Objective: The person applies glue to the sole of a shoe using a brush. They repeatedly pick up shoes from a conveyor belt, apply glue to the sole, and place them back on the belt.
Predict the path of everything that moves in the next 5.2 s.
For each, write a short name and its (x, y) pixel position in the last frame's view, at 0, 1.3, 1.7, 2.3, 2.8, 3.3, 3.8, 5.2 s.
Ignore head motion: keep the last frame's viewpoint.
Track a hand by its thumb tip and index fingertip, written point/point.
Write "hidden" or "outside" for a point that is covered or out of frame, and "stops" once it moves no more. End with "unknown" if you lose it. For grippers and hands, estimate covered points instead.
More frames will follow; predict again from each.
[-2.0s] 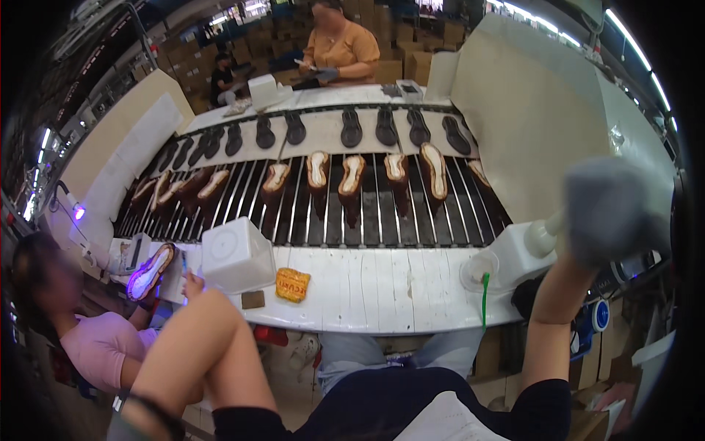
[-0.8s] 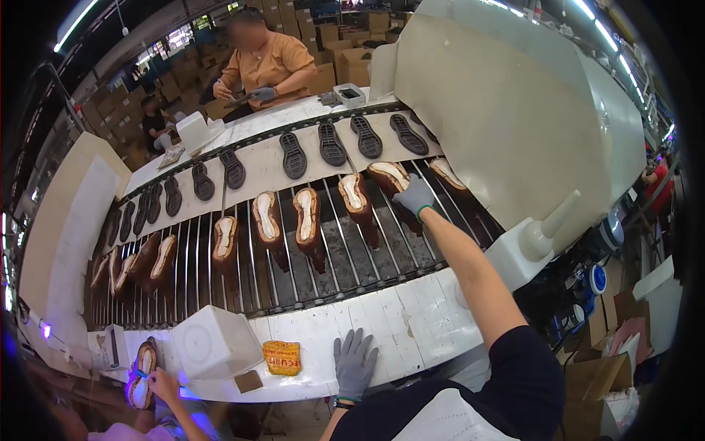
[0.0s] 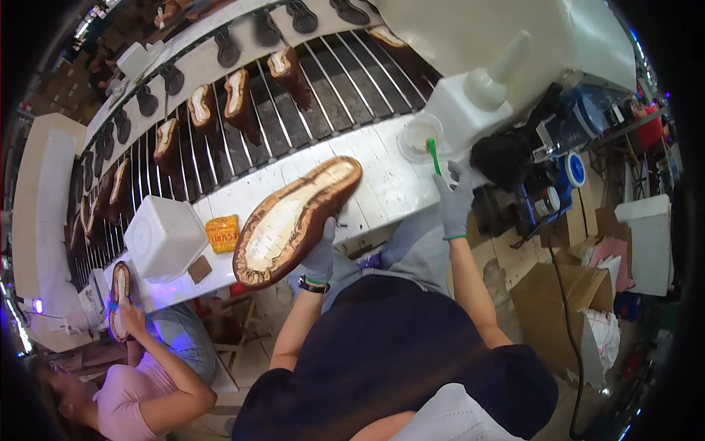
brown leather boot without outsole: (295, 220) (305, 225) (322, 220) (331, 224) (335, 225) (347, 227) (343, 227) (329, 222)
green glue brush: (435, 160) (439, 148) (411, 145) (354, 244) (362, 233) (369, 193) (372, 181) (365, 258)
left hand: (332, 220)/(307, 206) (334, 225)/(311, 208) (299, 215)/(321, 189) (348, 228)/(324, 205) (335, 228)/(344, 212) (350, 228)/(344, 214) (357, 226)/(340, 207) (368, 223)/(328, 197)
right hand: (437, 175)/(450, 164) (446, 158)/(442, 159) (421, 163)/(414, 160) (378, 245)/(372, 230) (386, 237)/(380, 227) (389, 201)/(390, 196) (392, 192)/(392, 190) (391, 235)/(385, 228)

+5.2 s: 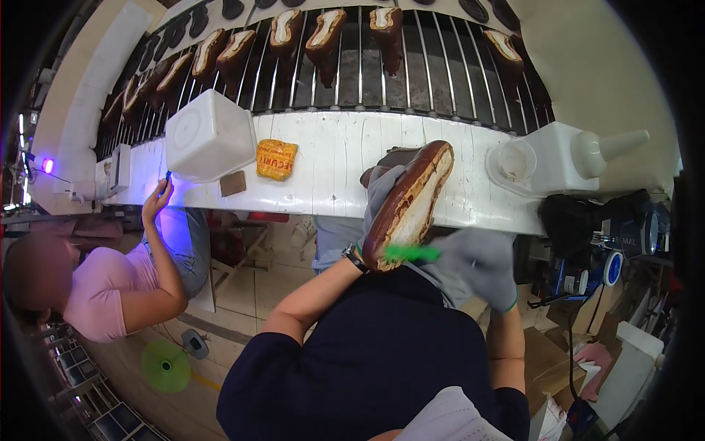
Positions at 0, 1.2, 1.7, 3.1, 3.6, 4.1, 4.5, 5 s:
brown leather boot without outsole: (407, 206) (415, 196) (387, 164) (398, 183) (405, 188) (410, 188) (404, 183) (403, 181)
green glue brush: (414, 254) (454, 186) (532, 159) (446, 213) (445, 156) (449, 90) (445, 118) (435, 127)
left hand: (427, 218)/(400, 173) (419, 221)/(437, 175) (385, 199)/(388, 152) (377, 152)/(389, 141) (400, 172)/(398, 142) (415, 193)/(399, 139) (406, 194)/(391, 136) (398, 187)/(388, 138)
right hand: (450, 245)/(448, 235) (479, 210)/(481, 189) (542, 187)/(547, 176) (471, 224)/(465, 204) (471, 177)/(467, 158) (476, 119)/(473, 104) (477, 136)/(470, 125) (471, 141)/(463, 125)

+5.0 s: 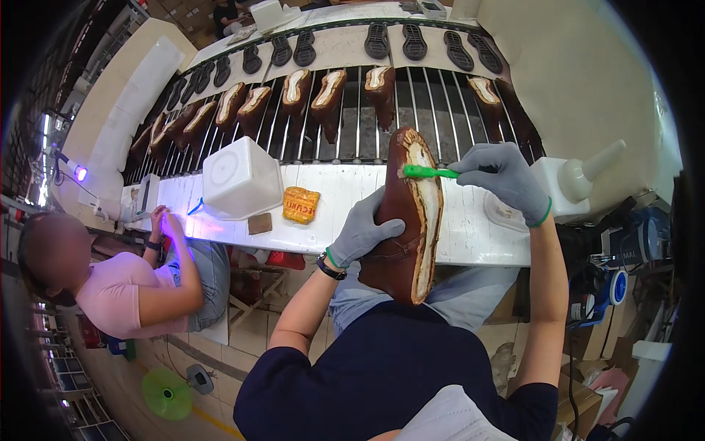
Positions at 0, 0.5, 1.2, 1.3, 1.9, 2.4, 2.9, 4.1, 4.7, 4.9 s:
brown leather boot without outsole: (409, 220) (400, 217) (396, 220) (396, 226) (405, 246) (403, 266) (394, 273) (402, 252) (408, 265) (411, 270)
green glue brush: (432, 172) (435, 208) (435, 253) (436, 257) (432, 241) (433, 255) (426, 239) (432, 238) (446, 250) (452, 253)
left hand: (404, 224)/(397, 185) (392, 206)/(397, 184) (385, 186)/(394, 182) (387, 187)/(400, 189) (405, 202)/(418, 215) (427, 243)/(431, 220) (453, 283)/(457, 266) (412, 221)/(421, 214) (418, 235)/(431, 224) (448, 265)/(455, 246)
right hand: (461, 181)/(454, 169) (466, 209)/(459, 200) (464, 252)/(455, 242) (464, 255)/(455, 245) (460, 241)/(453, 232) (459, 251)/(448, 240) (450, 236)/(440, 224) (465, 239)/(457, 226) (473, 248)/(463, 235) (476, 249)/(466, 236)

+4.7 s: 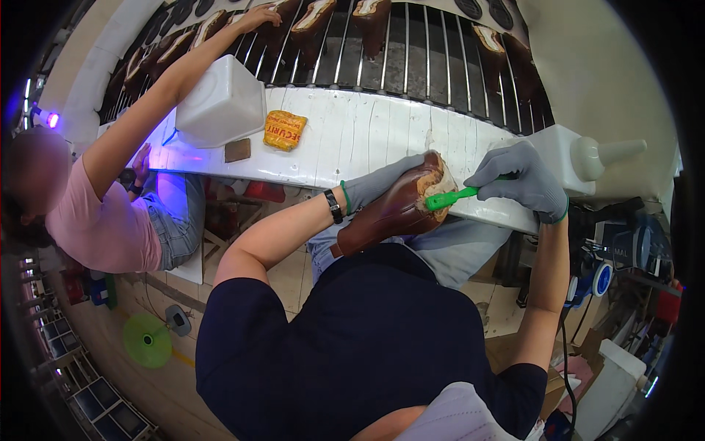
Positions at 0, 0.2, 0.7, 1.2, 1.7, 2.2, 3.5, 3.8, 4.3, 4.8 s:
brown leather boot without outsole: (401, 207) (404, 213) (402, 209) (401, 191) (365, 155) (414, 145) (412, 38) stops
green glue brush: (453, 196) (459, 201) (460, 196) (451, 159) (507, 181) (499, 194) stops
left hand: (415, 177)/(428, 167) (444, 214)/(453, 195) (439, 209)/(449, 190) (411, 137)/(418, 153) (343, 138)/(366, 131) (397, 149)/(399, 128) (340, 151)/(334, 138) (340, 147)/(334, 135) stops
right hand: (480, 200)/(471, 183) (484, 202)/(475, 185) (488, 200)/(480, 182) (487, 171)/(482, 158) (501, 203)/(506, 198) (430, 180)/(435, 166) (415, 86)/(421, 71) (361, 144)/(349, 134) (381, 204)/(370, 195) (384, 199)/(389, 198)

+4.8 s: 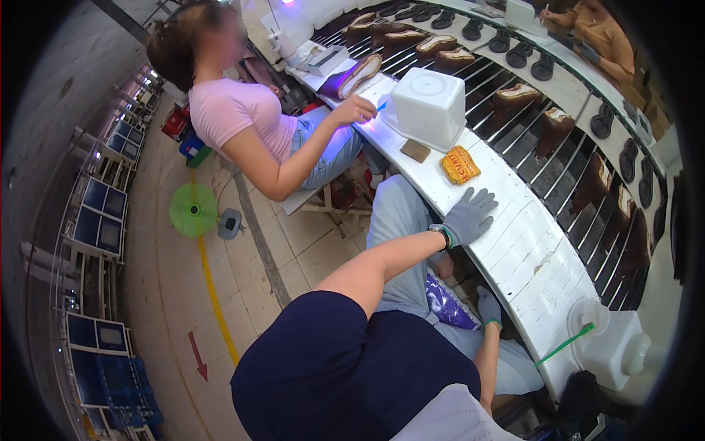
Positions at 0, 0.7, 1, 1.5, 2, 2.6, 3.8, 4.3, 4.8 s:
left hand: (490, 221)/(495, 205) (507, 241)/(514, 230) (526, 263)/(537, 249) (517, 260)/(522, 246) (521, 260)/(525, 248) (525, 259)/(526, 249) (504, 249)/(520, 220) unknown
right hand: (479, 289)/(481, 292) (504, 309)/(510, 302) (479, 287)/(485, 277) (464, 284)/(470, 276) (473, 290)/(475, 283) (483, 295)/(488, 299) (470, 314)/(470, 319) (476, 317)/(476, 323) (468, 308)/(482, 309)

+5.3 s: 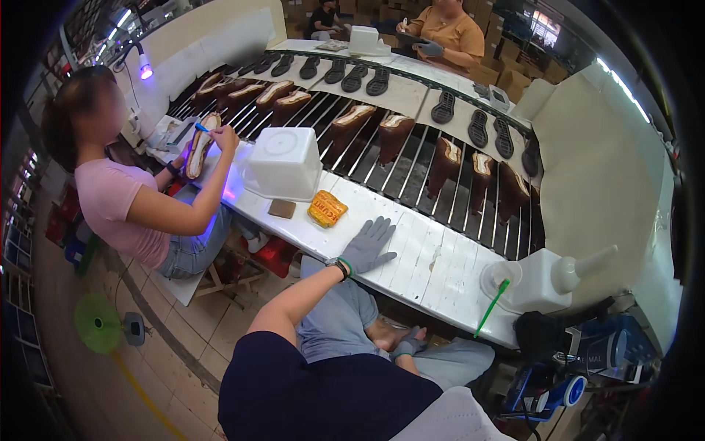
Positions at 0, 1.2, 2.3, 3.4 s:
green glue brush: (491, 308) (491, 308) hidden (499, 295)
brown leather boot without outsole: (511, 192) (511, 192) (513, 194) (378, 262)
left hand: (393, 255)/(391, 225) (378, 261)/(377, 239) (385, 264)/(389, 253) (389, 281)/(379, 257)
right hand: (418, 325)/(423, 338) (399, 333)/(400, 326) (521, 188)/(530, 200) (491, 313)/(496, 310)

